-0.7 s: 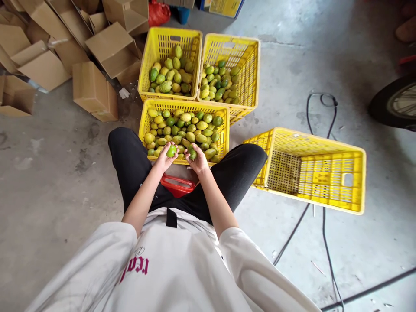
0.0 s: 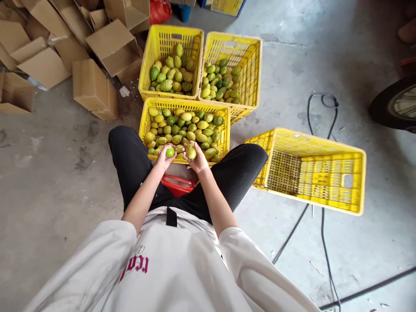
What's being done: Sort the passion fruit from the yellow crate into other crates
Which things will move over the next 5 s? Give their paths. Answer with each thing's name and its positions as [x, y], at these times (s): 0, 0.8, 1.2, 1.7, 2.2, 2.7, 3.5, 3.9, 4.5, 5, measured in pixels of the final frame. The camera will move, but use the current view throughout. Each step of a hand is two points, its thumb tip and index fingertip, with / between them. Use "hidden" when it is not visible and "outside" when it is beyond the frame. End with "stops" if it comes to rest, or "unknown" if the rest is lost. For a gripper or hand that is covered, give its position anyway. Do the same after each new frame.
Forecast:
green passion fruit: [170, 152] [172, 152] [173, 151] [173, 150] [177, 149] [175, 152] [175, 151] [178, 150] [165, 153] hidden
yellow-green passion fruit: [191, 152] [192, 153] [190, 155] [194, 153] [192, 151] [192, 151] [193, 147] [194, 148] [185, 122] hidden
left hand: [171, 145]/[170, 144] [172, 145]/[172, 145] [169, 146]/[172, 144] [172, 145]/[172, 144] [173, 144]/[177, 142] [174, 144]/[178, 145] [176, 145]/[176, 144] [171, 142]/[178, 143] [163, 146]/[162, 148] unknown
right hand: [193, 141]/[192, 142] [190, 145]/[191, 145] [189, 146]/[190, 147] [193, 143]/[193, 144] [195, 144]/[194, 144] [192, 144]/[193, 141] [194, 142]/[197, 137] [188, 147]/[194, 139] [195, 122]/[191, 119] [198, 151]/[200, 145]

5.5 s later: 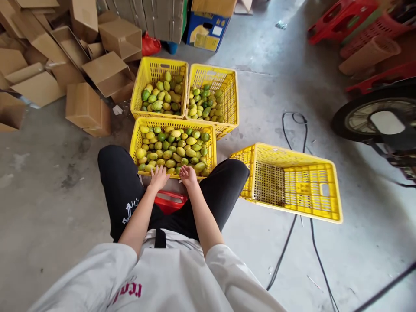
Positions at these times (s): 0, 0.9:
left hand: [176, 168]/[174, 163] [175, 176]/[173, 174]
right hand: [185, 165]/[185, 166] [176, 171]/[174, 171]

